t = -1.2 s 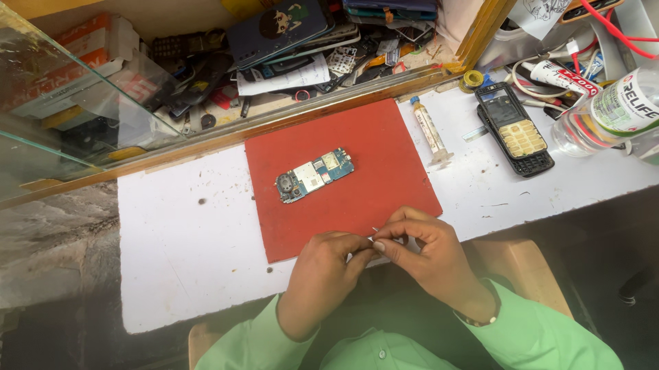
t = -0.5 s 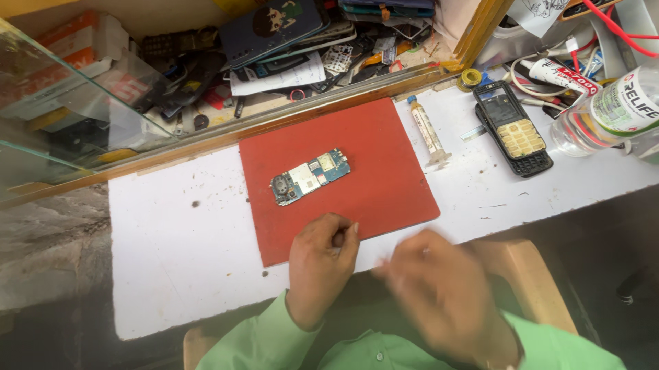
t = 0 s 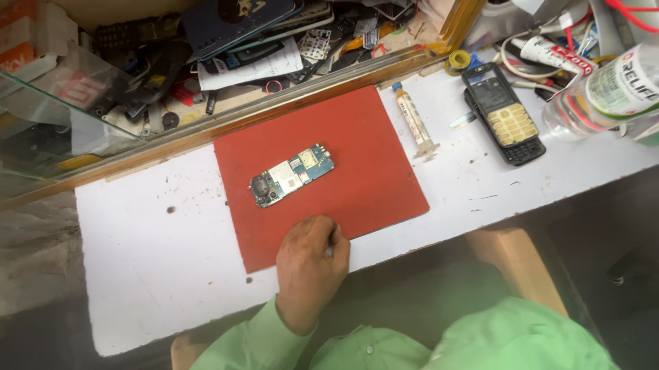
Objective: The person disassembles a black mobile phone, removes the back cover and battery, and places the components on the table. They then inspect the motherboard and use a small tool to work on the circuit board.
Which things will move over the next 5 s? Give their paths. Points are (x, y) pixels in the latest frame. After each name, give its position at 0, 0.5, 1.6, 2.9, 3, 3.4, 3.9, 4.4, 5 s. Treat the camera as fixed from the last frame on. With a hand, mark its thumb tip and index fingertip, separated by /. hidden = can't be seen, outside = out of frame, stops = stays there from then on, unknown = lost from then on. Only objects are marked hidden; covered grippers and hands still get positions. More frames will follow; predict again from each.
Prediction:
small white pointed tool: hidden (392, 226) (377, 231) stops
left hand: (338, 229)/(332, 235) (343, 235)/(336, 238) (347, 238)/(342, 240) stops
right hand: (367, 358)/(350, 353) (381, 218)/(376, 209) (371, 224)/(366, 217) stops

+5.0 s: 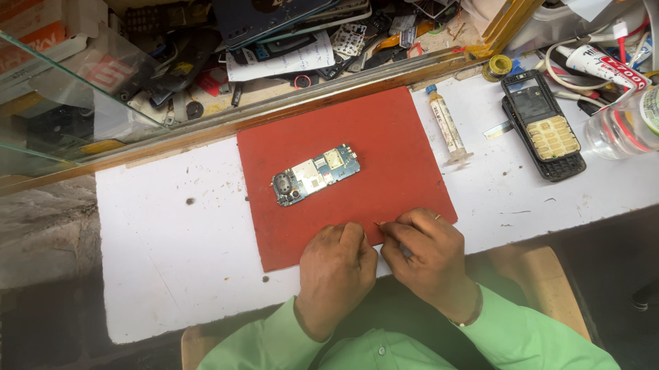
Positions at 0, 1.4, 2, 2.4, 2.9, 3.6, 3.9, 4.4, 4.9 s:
small white pointed tool: (397, 241) (399, 240) (399, 240) (400, 239) (398, 239) (422, 210) (391, 231) (415, 206) (388, 226)
left hand: (363, 243)/(358, 245) (364, 242)/(357, 245) (365, 243)/(359, 244) (366, 242)/(361, 243) (365, 242)/(360, 243) (359, 241)/(356, 245) (370, 257)/(370, 265) (351, 235)/(338, 230) (377, 239)/(371, 231)
right hand: (391, 231)/(387, 224) (391, 232)/(386, 225) (392, 232)/(385, 223) (393, 231)/(388, 223) (392, 230)/(387, 223) (416, 213)/(401, 202) (399, 254)/(386, 239) (417, 211)/(415, 213) (392, 218)/(388, 225)

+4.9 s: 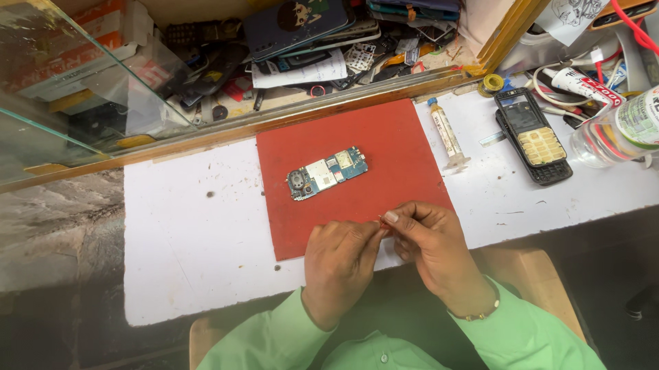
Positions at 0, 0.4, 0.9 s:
small white pointed tool: (391, 223) (390, 224) (420, 196)
left hand: (382, 232)/(377, 224) (375, 234)/(371, 233) (371, 230)/(365, 232)
right hand: (395, 216)/(392, 223) (387, 218)/(386, 225) (417, 204)/(408, 192)

